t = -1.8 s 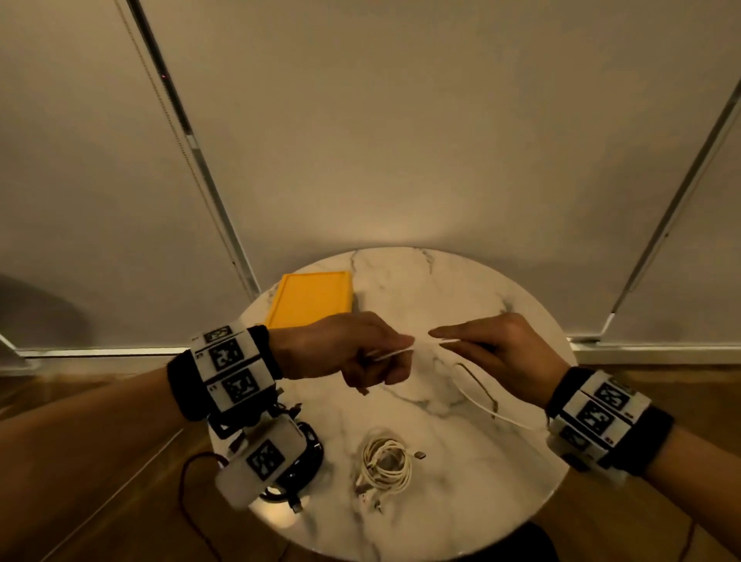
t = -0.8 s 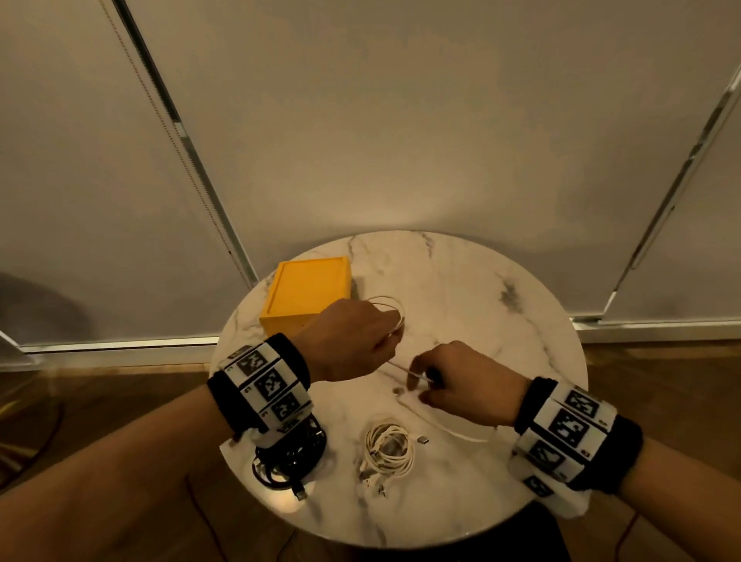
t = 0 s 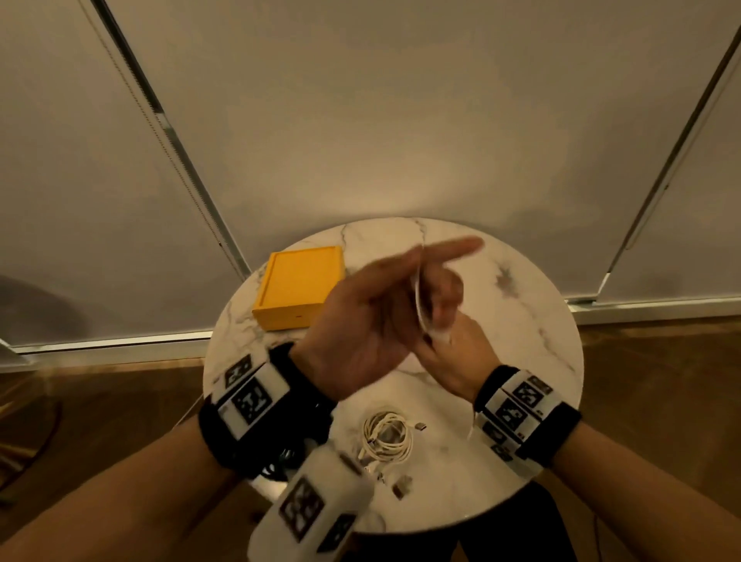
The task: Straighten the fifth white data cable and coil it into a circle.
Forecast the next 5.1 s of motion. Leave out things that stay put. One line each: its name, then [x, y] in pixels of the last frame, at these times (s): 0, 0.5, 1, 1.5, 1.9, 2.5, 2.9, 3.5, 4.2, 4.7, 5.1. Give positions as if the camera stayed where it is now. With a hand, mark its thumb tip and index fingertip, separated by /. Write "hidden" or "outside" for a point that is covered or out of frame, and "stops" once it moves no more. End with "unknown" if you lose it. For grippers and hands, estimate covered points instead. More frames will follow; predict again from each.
white data cable: [421, 307] [388, 329] [386, 392] [393, 325] [394, 375] [400, 395] [394, 396] [399, 376] [415, 395] [398, 401] [397, 401]
left hand: [422, 252]/[480, 247] [399, 292]/[393, 308] [382, 393]/[349, 425] [398, 302]/[422, 294] [394, 375]/[388, 393] [406, 388]/[412, 424] [385, 364]/[377, 393] [388, 361]/[392, 368] [381, 390]/[383, 392] [386, 382]/[377, 409] [386, 403]/[380, 428]
right hand: [395, 328]/[410, 339] [400, 365]/[416, 378] [428, 397]/[428, 398] [383, 392]/[371, 406] [402, 391]/[408, 400] [402, 386]/[399, 395] [394, 389]/[384, 390] [405, 369]/[403, 396] [429, 369]/[432, 398] [409, 372]/[408, 395] [407, 377]/[411, 402]

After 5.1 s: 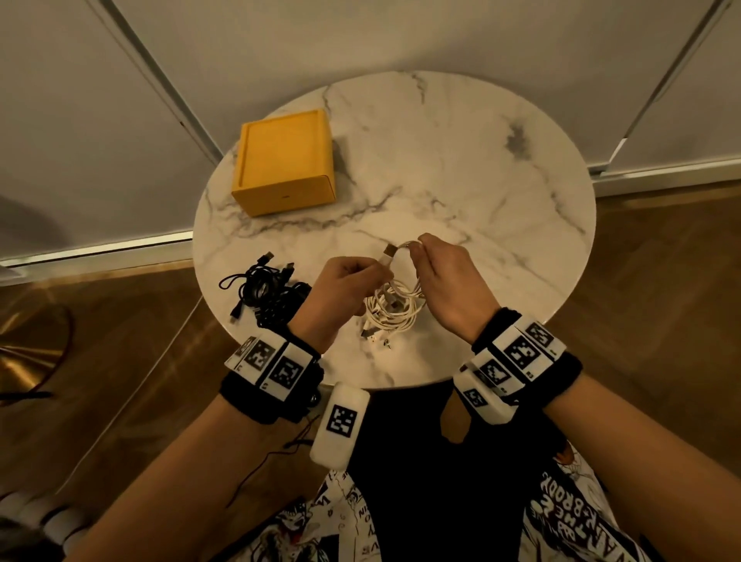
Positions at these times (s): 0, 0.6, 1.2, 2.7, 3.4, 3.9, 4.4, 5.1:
white data cable: [402, 267] [399, 275] [402, 276] [400, 279] [404, 290] [397, 299] [394, 276] [390, 287]
left hand: [391, 270]/[386, 293] [374, 259]/[374, 256] [407, 269]/[405, 269] [388, 268]/[380, 230] [391, 276]/[400, 276] [397, 295]/[394, 271] [390, 272]/[395, 265] [374, 272]/[382, 261]
right hand: [412, 241]/[418, 267] [408, 252]/[412, 277] [413, 252]/[409, 274] [407, 264]/[401, 282] [407, 270]/[404, 290] [400, 287]/[406, 309] [394, 271]/[403, 285] [395, 265]/[389, 291]

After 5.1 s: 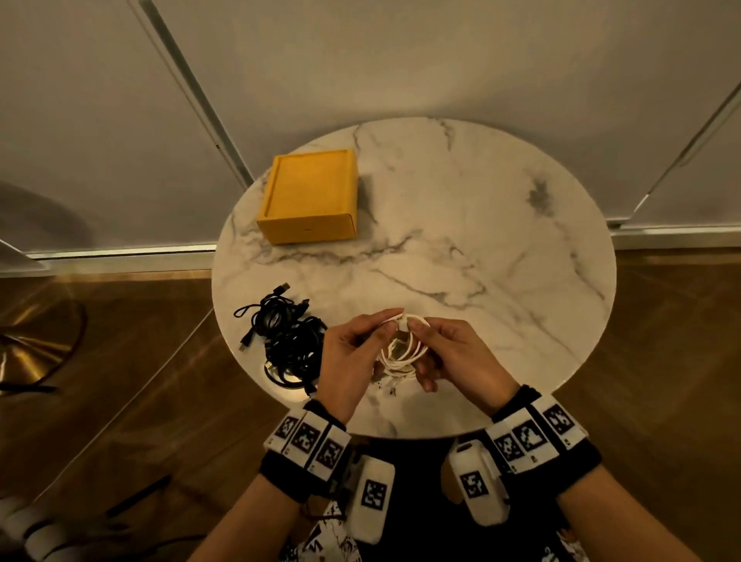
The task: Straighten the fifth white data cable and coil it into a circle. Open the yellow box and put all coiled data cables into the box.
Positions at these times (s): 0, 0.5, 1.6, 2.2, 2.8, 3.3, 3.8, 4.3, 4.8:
white data cable: [403, 340] [404, 352] [401, 351] [399, 347] [402, 355] stops
yellow drawer box: [309, 197] [309, 197] [309, 197] [309, 197] [309, 197] [308, 186] [324, 197] [389, 228] [389, 226]
left hand: [389, 323]/[397, 312] [402, 334]/[405, 328] [385, 328]/[389, 323] [400, 324]/[399, 323] [389, 329]/[393, 328] [339, 216]/[344, 219] [337, 210]/[338, 213] [429, 245]/[419, 245] [413, 250]/[409, 249]
right hand: [411, 319]/[402, 345] [411, 335]/[411, 362] [405, 338]/[397, 363] [412, 336]/[413, 341] [448, 337]/[442, 336] [450, 315]/[455, 287] [452, 288]/[452, 284] [465, 276]/[460, 253] [438, 250]/[437, 267]

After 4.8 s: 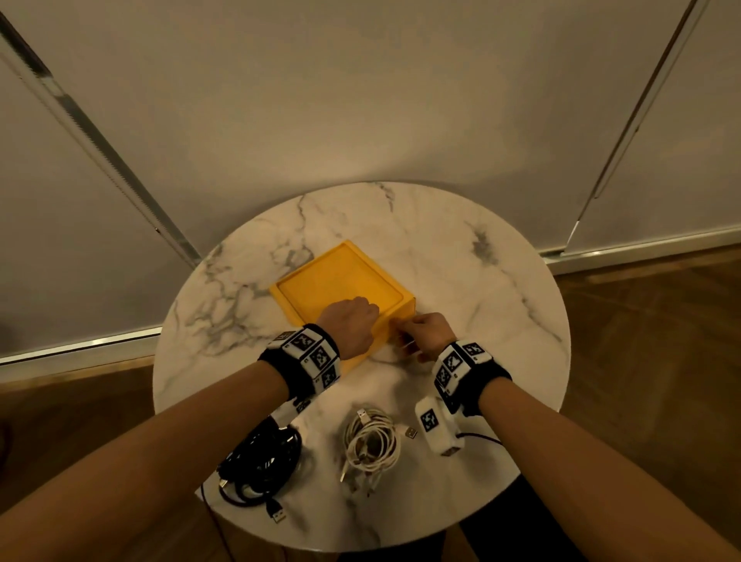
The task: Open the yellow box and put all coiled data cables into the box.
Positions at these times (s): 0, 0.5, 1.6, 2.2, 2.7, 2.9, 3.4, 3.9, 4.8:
left hand: [369, 324]/[365, 322] [367, 320]/[363, 327] [359, 336]/[364, 322] [359, 320]/[358, 322] [357, 319]/[356, 323] [360, 319]/[356, 323] [356, 331]/[359, 322] [355, 325]/[361, 301] [327, 296]/[359, 275]
right hand: [395, 319]/[396, 336] [383, 322]/[385, 345] [377, 339]/[372, 354] [398, 315]/[395, 315] [410, 321]/[404, 304] [410, 321]/[404, 298] [405, 314]/[399, 311] [399, 354]/[387, 330] [360, 369]/[360, 359]

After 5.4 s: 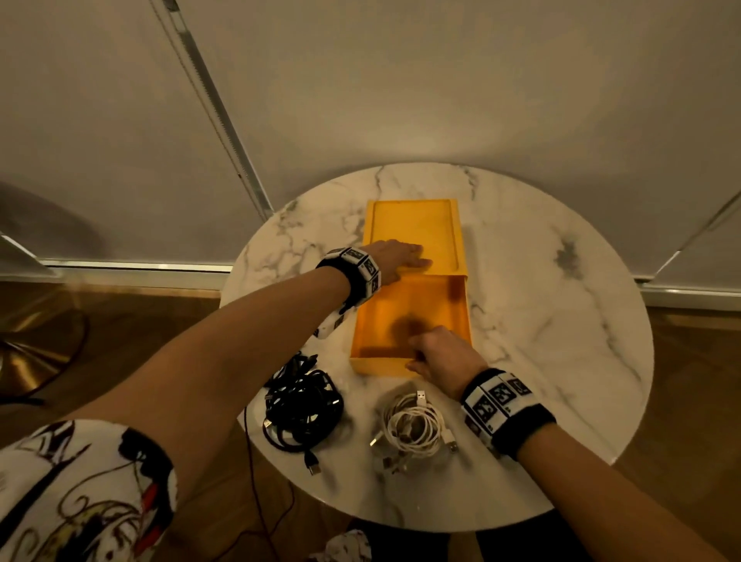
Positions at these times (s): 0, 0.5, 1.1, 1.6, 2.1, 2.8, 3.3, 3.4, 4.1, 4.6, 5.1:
white data cable: [415, 428] [415, 428] [423, 434] [426, 440] [428, 441] [432, 311] [436, 293] [435, 292] [434, 287] stops
bundle of coiled white cables: [406, 429] [406, 429] [415, 434] [418, 440] [419, 442] [424, 317] [428, 299] [428, 298] [428, 291] stops
left hand: [393, 273]/[428, 261] [430, 351]/[431, 354] [403, 399]/[406, 414] [426, 424]/[409, 414] [423, 418]/[421, 418] [436, 295]/[416, 304] [437, 279]/[437, 288] [434, 280]/[433, 286] [444, 315]/[414, 287] [456, 307]/[427, 280] [257, 332]/[263, 326]
right hand: [404, 363]/[407, 353] [458, 391]/[469, 412] [437, 436]/[453, 458] [444, 438]/[444, 453] [458, 425]/[447, 455] [475, 419]/[458, 440] [475, 426]/[458, 440] [476, 427]/[458, 440] [474, 421]/[458, 441] [477, 415]/[461, 437] [470, 399]/[456, 431]

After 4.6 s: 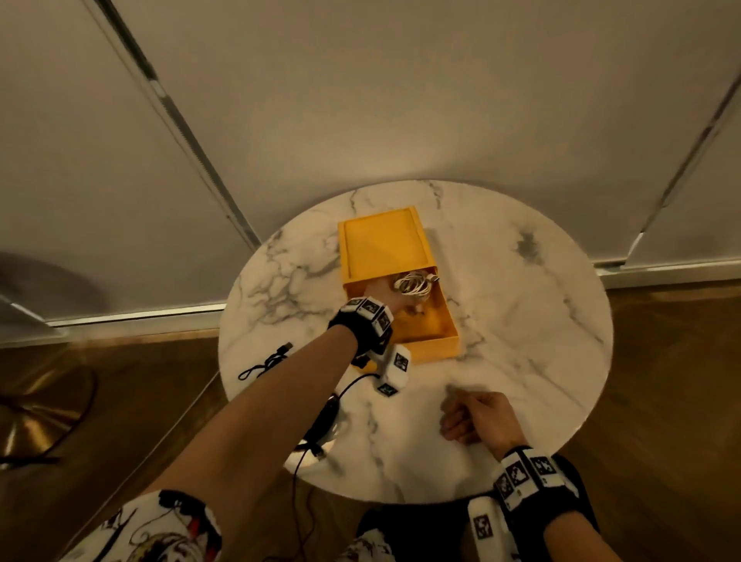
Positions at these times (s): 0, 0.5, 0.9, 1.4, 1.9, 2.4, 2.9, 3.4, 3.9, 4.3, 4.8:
small coiled black cable: [273, 377] [273, 377] [273, 377] [290, 366] [250, 352] [331, 290] [381, 304] [373, 292] [375, 292] [372, 285] [379, 305]
left hand: [427, 301]/[401, 282] [249, 341]/[253, 336] [247, 355]/[258, 363] [291, 370]/[279, 355] [257, 349]/[254, 342] [337, 287]/[337, 274] [376, 300]/[372, 300] [380, 303]/[361, 291] [369, 292]/[367, 301] [379, 308]/[386, 307] [377, 335]/[371, 318]
right hand: [456, 393]/[445, 415] [447, 379]/[439, 410] [450, 381]/[441, 411] [448, 382]/[442, 414] [449, 381]/[441, 412] [450, 383]/[441, 414] [447, 384]/[441, 415] [441, 322]/[432, 335] [381, 313]/[377, 319] [379, 313]/[389, 314] [389, 305]/[387, 307]

